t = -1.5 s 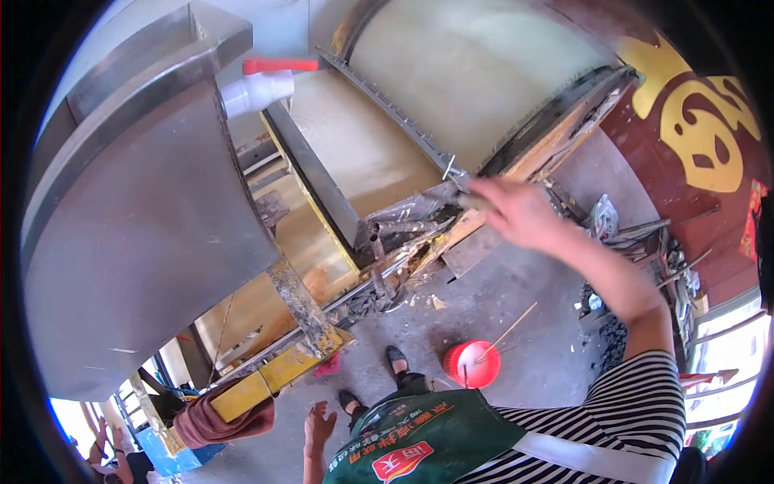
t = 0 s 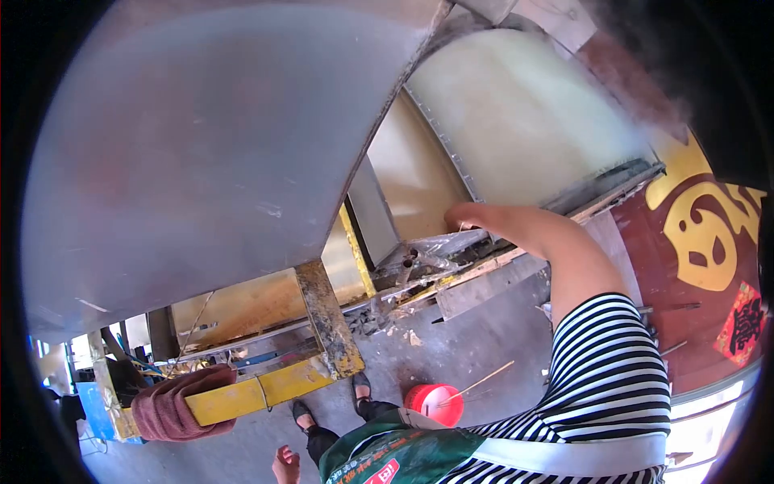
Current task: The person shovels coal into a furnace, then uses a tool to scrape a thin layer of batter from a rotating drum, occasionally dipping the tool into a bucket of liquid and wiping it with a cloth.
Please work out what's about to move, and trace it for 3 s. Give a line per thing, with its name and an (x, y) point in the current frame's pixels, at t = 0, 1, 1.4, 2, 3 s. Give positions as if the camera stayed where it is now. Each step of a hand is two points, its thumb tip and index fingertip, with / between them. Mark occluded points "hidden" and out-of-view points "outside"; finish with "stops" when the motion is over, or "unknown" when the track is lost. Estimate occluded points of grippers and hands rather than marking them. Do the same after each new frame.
metal scraper with wooden handle: hidden (442, 167) (463, 192) (471, 192) (443, 230)
left hand: (294, 455)/(286, 447) (266, 445)/(256, 433) (261, 437)/(252, 426) (258, 443)/(249, 432) (286, 438)/(284, 418)
right hand: (456, 234)/(459, 229) (459, 193)/(460, 191) (483, 199)/(475, 205) (483, 201)/(466, 203) (459, 242)/(448, 255)

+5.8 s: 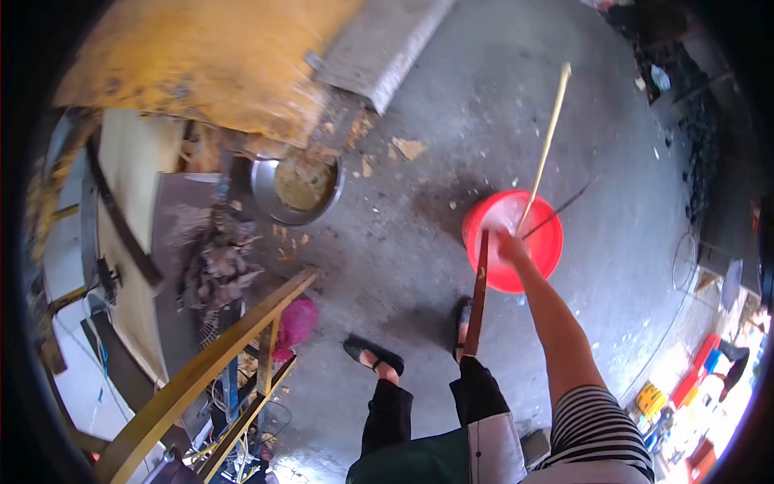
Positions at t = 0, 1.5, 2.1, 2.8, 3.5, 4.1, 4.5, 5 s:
long flat dark wooden stick: (478, 294) (478, 294) (472, 294) (527, 316) (601, 376) hidden hidden hidden

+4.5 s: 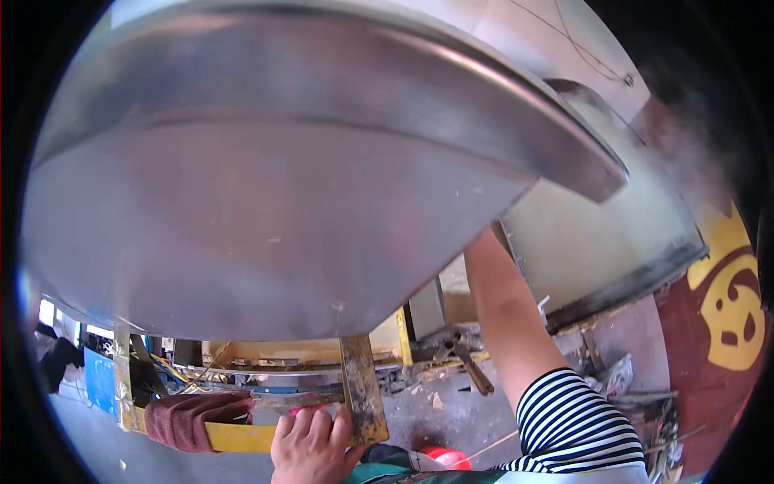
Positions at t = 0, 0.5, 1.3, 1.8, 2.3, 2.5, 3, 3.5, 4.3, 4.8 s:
long flat dark wooden stick: hidden hidden hidden hidden hidden hidden (471, 203) (508, 236) (516, 336) (538, 442)
left hand: (366, 446)/(348, 414) (362, 442)/(344, 410) (360, 440)/(344, 408) (359, 439)/(344, 409) (364, 444)/(348, 411) (368, 446)/(349, 416) (374, 451)/(354, 424) (365, 459)/(347, 427) (358, 461)/(351, 430) (367, 461)/(365, 438)
right hand: (461, 197)/(461, 196) (470, 180)/(464, 179) (474, 187)/(465, 197) (474, 190)/(466, 192) (468, 199)/(462, 195) (466, 201)/(464, 195) (467, 213)/(464, 204) (505, 295)/(506, 274) (512, 414)/(518, 393) outside

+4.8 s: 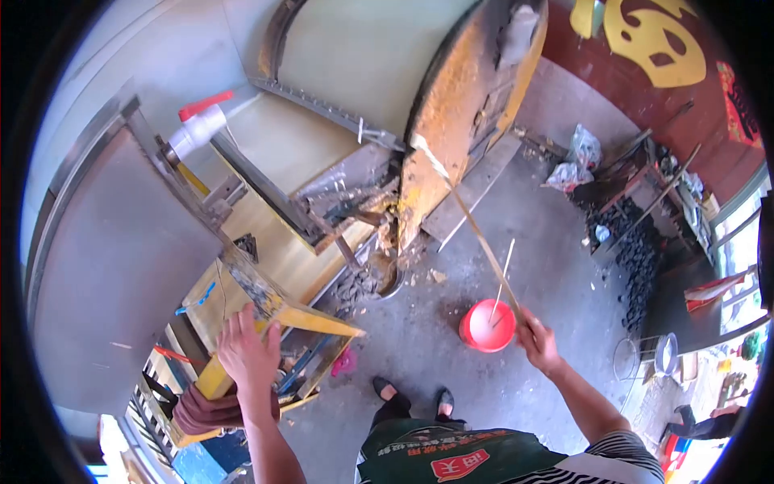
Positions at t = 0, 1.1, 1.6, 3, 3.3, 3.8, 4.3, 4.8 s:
long flat dark wooden stick: (475, 231) (508, 357) (541, 340) (477, 260) (514, 360) (507, 349) hidden hidden
left hand: (275, 328)/(250, 307) (296, 314)/(264, 310) (284, 317)/(254, 312) (278, 316)/(255, 297) (287, 314)/(265, 294) (342, 402)/(330, 389) (306, 425)/(303, 426) (306, 457)/(303, 455)
right hand: (522, 329)/(521, 309) (520, 373)/(524, 375) (569, 377)/(569, 366) (529, 345)/(527, 330) (533, 378)/(529, 373) (531, 361)/(528, 351) (501, 360)/(495, 354) (442, 354)/(437, 350)

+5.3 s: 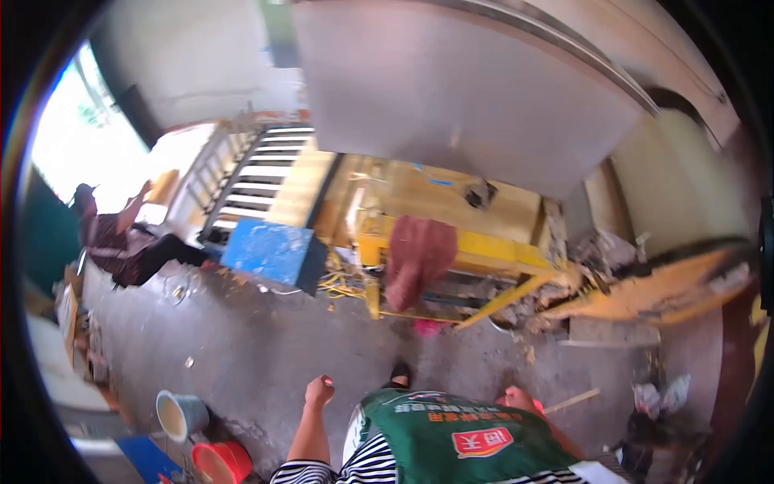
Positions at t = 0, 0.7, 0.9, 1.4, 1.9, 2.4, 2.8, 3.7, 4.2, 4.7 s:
left hand: (329, 389)/(331, 384) (351, 368)/(351, 361) (353, 381)/(352, 374) (360, 403)/(359, 395) (358, 406)/(358, 399) (364, 401)/(363, 395) (361, 401)/(361, 395) (363, 405)/(362, 400) (377, 401)/(376, 395) (384, 399)/(383, 393)
right hand: (506, 396)/(505, 391) (509, 421)/(509, 417) (513, 428)/(514, 423) (515, 415)/(516, 415) (517, 407)/(518, 404) (514, 407)/(516, 406) (514, 408)/(516, 409) (517, 415)/(517, 411) (518, 430)/(517, 425) (522, 434)/(522, 430)

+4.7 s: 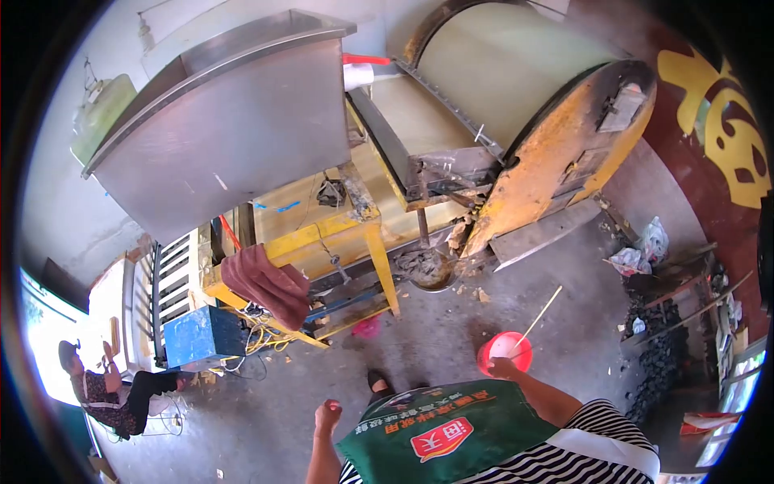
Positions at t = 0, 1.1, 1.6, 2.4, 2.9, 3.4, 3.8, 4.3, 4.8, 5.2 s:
left hand: (340, 408)/(337, 404) (282, 306)/(275, 299) (275, 325)/(277, 316) (297, 327)/(297, 321) (367, 399)/(374, 389) (362, 403)/(369, 395) (361, 400)/(368, 392) (360, 398)/(367, 390) (358, 385)/(364, 376) (303, 261)/(300, 253)
right hand: (492, 373)/(491, 369) (423, 339)/(424, 328) (274, 293)/(278, 292) (375, 365)/(376, 364) (384, 397)/(383, 398) (380, 385)/(379, 385) (381, 383)/(379, 383) (377, 380)/(376, 379) (383, 391)/(383, 390) (386, 396)/(386, 397)

